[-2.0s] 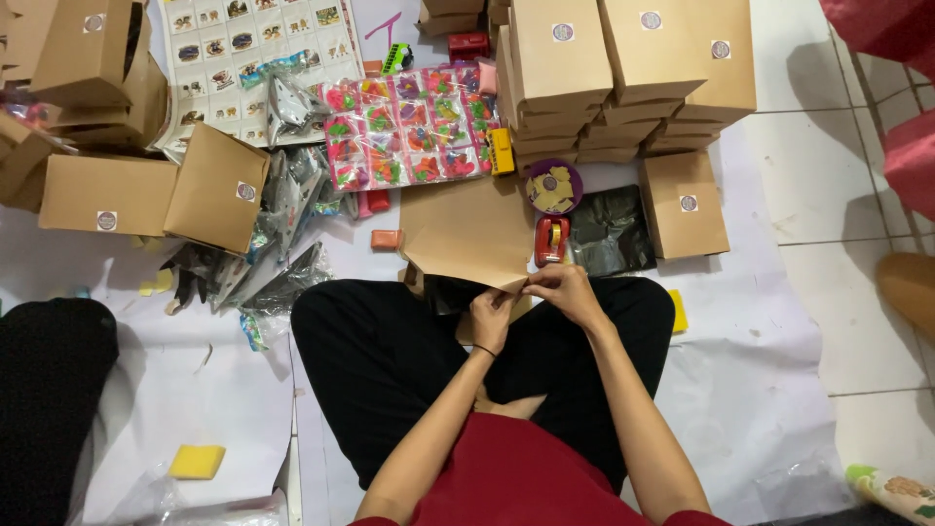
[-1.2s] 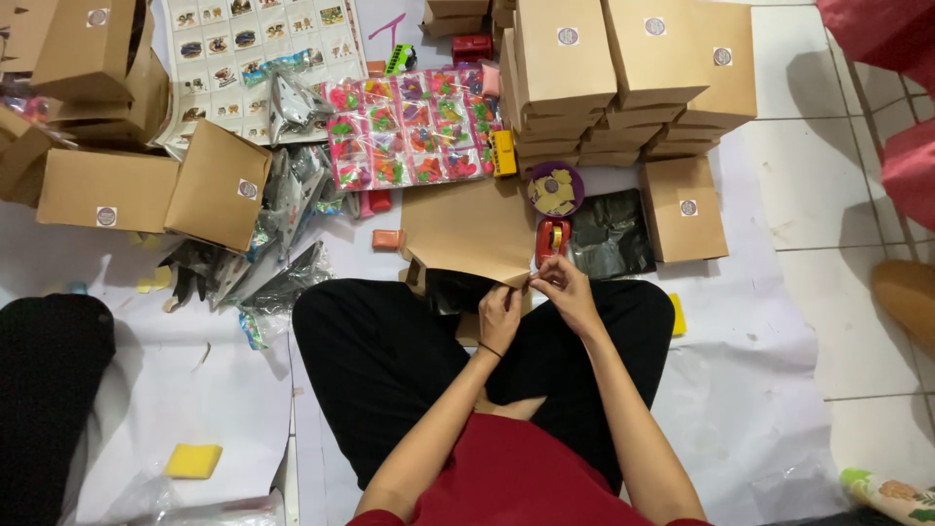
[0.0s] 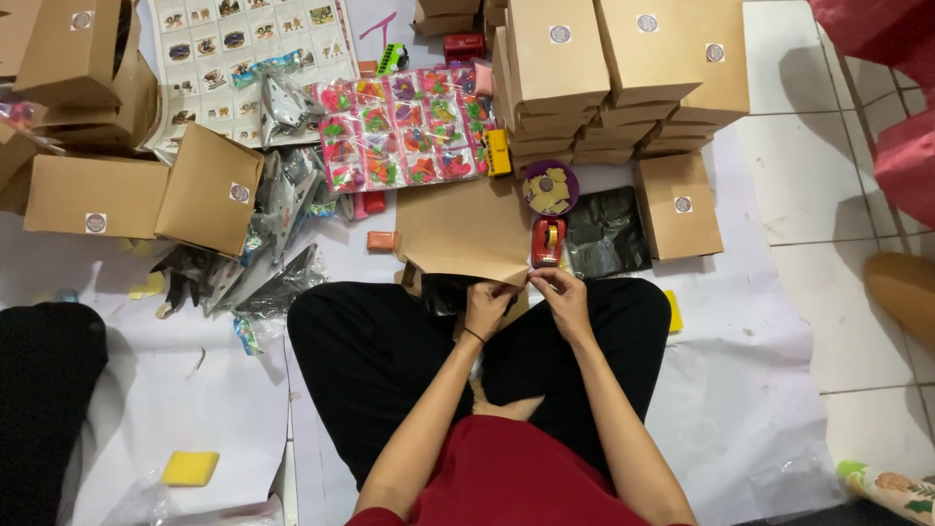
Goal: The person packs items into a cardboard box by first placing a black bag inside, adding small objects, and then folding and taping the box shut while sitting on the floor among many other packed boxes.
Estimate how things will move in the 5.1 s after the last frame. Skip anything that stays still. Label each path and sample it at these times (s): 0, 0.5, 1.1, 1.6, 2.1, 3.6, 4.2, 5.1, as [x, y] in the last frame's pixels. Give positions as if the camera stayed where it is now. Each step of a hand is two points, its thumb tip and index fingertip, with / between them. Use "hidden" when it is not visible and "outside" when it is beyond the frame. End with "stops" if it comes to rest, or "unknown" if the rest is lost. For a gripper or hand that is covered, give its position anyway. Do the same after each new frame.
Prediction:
black plastic bag of toys: [447, 292] [447, 292] [447, 292] [447, 292] [447, 292] [447, 292] [464, 304] [453, 290]
left hand: [520, 287]/[521, 290] [515, 290]/[513, 283] [511, 280]/[509, 283] [514, 288]/[510, 279] [518, 287]/[507, 275] [476, 349]/[490, 333] [412, 269]/[414, 265] [429, 291]/[424, 282]
right hand: [530, 279]/[530, 272] [527, 281]/[529, 273] [515, 287]/[530, 265] [508, 295]/[526, 269] [524, 291]/[523, 284] [543, 251]/[533, 267] [465, 311]/[450, 297] [455, 309]/[442, 270]

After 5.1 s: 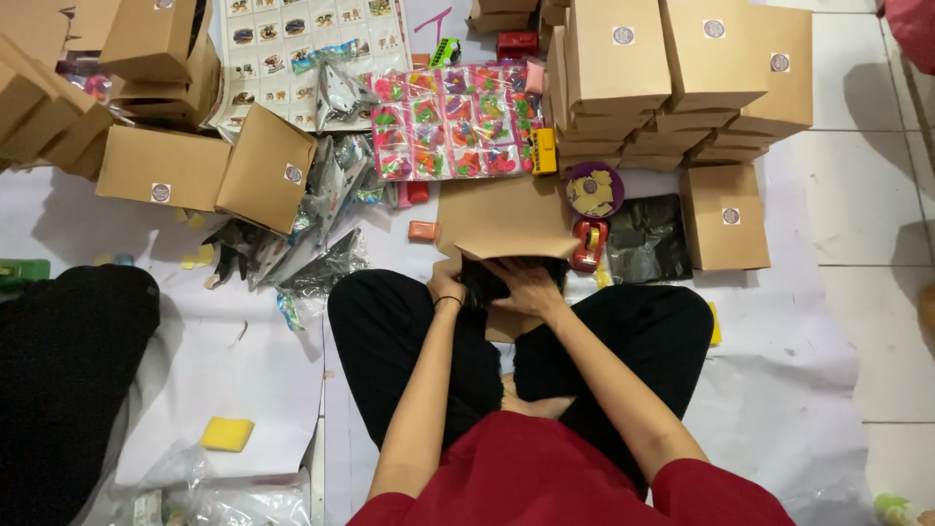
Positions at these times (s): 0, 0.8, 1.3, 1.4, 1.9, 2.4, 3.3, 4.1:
brown cardboard box with flap lid: [508, 264] [527, 270] [525, 254] [525, 255] [522, 253] [513, 266] stops
left hand: [463, 283]/[460, 273] [465, 285]/[463, 273] [467, 289]/[461, 278] [469, 285]/[461, 277] [479, 276]/[457, 273] [480, 282]/[460, 278] [488, 259]/[485, 259] [471, 304]/[472, 303]
right hand: [492, 302]/[482, 262] [508, 277]/[534, 244] [518, 269]/[531, 243] [518, 267]/[531, 250] [533, 218]/[537, 190] [524, 277]/[511, 265] [535, 256]/[517, 244] [517, 282]/[508, 270]

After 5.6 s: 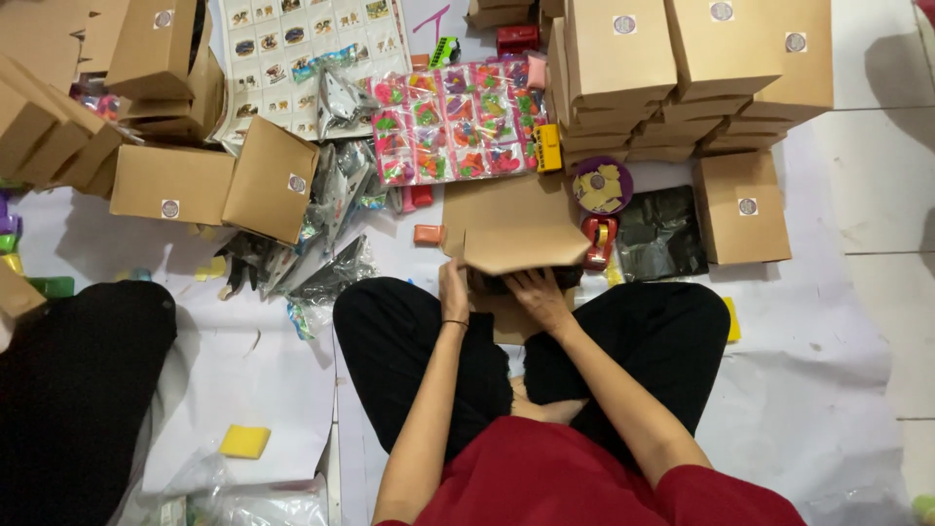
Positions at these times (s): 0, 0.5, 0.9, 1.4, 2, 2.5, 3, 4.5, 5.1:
brown cardboard box with flap lid: [523, 256] [524, 245] [525, 250] [525, 254] [524, 258] [526, 258] [521, 250] [508, 228] [508, 228]
black plastic bag of toys: [523, 281] [522, 251] [520, 249] [521, 256] [521, 256] [526, 243] [530, 231] [538, 235] [538, 248]
left hand: [453, 257]/[464, 260] [476, 232]/[475, 211] [471, 231]/[466, 211] [471, 239]/[469, 213] [462, 259]/[450, 240] [502, 265]/[491, 262] [495, 238]/[458, 214] [491, 262]/[487, 235] [496, 250]/[493, 243]
right hand: [511, 280]/[505, 278] [508, 239]/[510, 221] [516, 239]/[521, 231] [595, 238]/[597, 239] [575, 269]/[578, 251] [574, 270]/[580, 250] [575, 258]/[575, 233] [577, 301]/[584, 216] [574, 245]/[587, 218]

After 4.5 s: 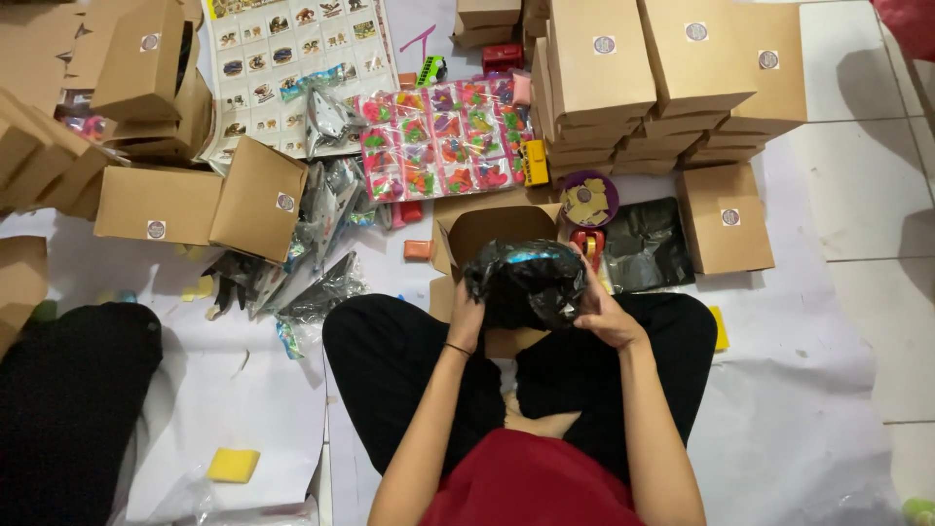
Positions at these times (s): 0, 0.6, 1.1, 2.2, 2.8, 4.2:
brown cardboard box with flap lid: [504, 256] [504, 256] [504, 256] [504, 256] [504, 268] [514, 272]
black plastic bag of toys: [526, 283] [527, 290] [528, 310] [520, 299] [500, 272] hidden
left hand: [483, 289]/[478, 262] [488, 277]/[485, 269] [500, 293]/[513, 278] [537, 307]/[515, 287] [464, 240]/[426, 212] [474, 307]/[491, 264]
right hand: [569, 330]/[574, 244] [565, 269]/[578, 242] [556, 263]/[559, 248] [546, 285]/[556, 261] [500, 267]/[493, 263] [544, 281]/[568, 259]

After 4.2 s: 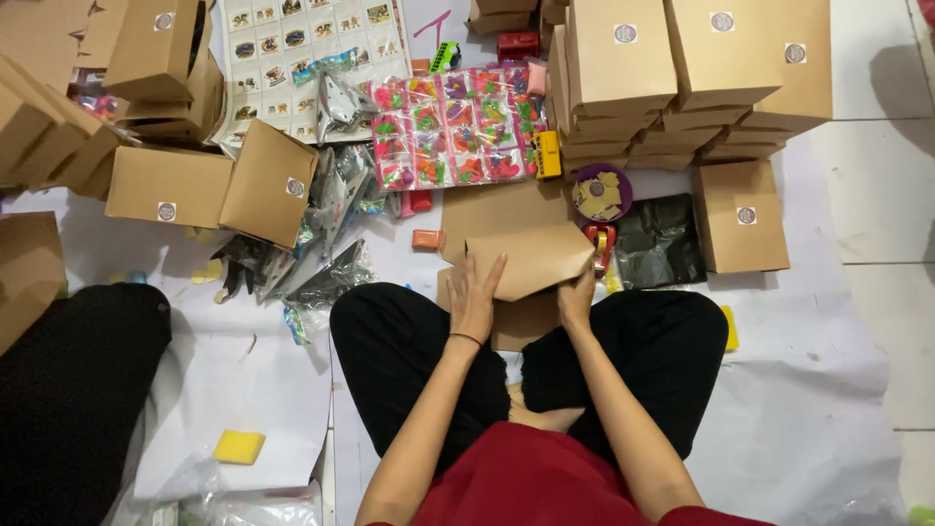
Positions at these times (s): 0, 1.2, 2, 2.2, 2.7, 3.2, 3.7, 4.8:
brown cardboard box with flap lid: [526, 263] [528, 265] [527, 257] [531, 252] [532, 253] [530, 261] [529, 255] [541, 246]
left hand: [483, 297]/[503, 254] [543, 282]/[540, 297] [525, 277]/[522, 281] [526, 275]/[520, 281] [480, 251]/[460, 252] [486, 257]/[480, 270] [488, 243]/[477, 249] [498, 205]/[489, 229]
right hand: [556, 273]/[580, 252] [577, 272]/[586, 272] [571, 273]/[585, 272] [571, 274]/[579, 270] [573, 274]/[576, 265] [576, 275]/[577, 272] [571, 279]/[573, 274] [575, 269]/[579, 271]

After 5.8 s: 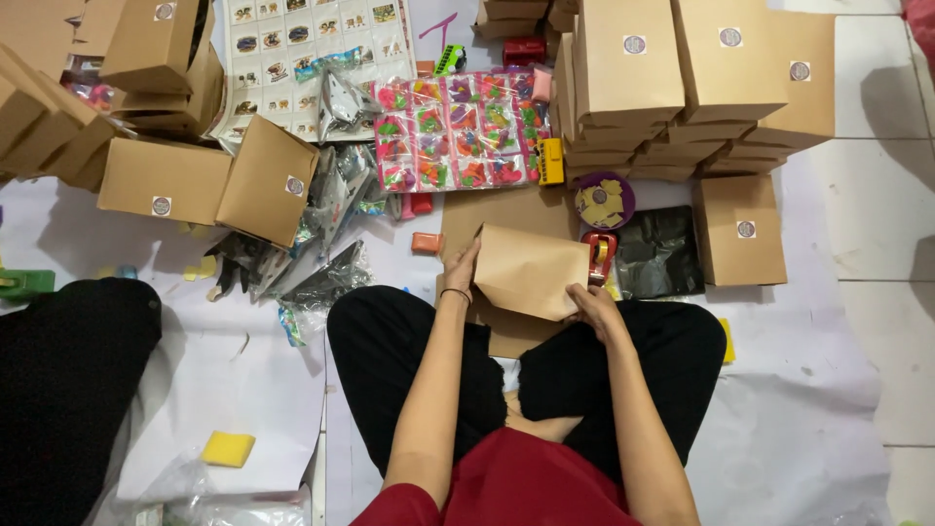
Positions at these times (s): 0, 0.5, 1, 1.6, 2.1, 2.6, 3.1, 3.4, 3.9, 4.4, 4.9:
brown cardboard box with flap lid: [530, 272] [528, 266] [520, 257] [525, 262] [525, 267] [523, 268] [518, 271] [515, 265] [515, 262] [511, 261] [498, 253]
left hand: [482, 236]/[478, 249] [472, 250]/[476, 246] [472, 258]/[468, 240] [465, 247]/[476, 245] [490, 259]/[476, 260] [486, 265]/[470, 277] [481, 269]/[462, 284] [488, 271]/[465, 285] [481, 263]/[472, 283] [514, 274]/[511, 287] [534, 272]/[530, 282]
right hand: [565, 285]/[574, 292] [549, 279]/[583, 252] [521, 226]/[508, 213] [518, 273]/[493, 244] [492, 303]/[484, 261] [489, 306]/[482, 265] [571, 291]/[594, 289] [571, 274]/[574, 279] [570, 271]/[576, 267] [560, 277]/[568, 271] [555, 272]/[556, 273]

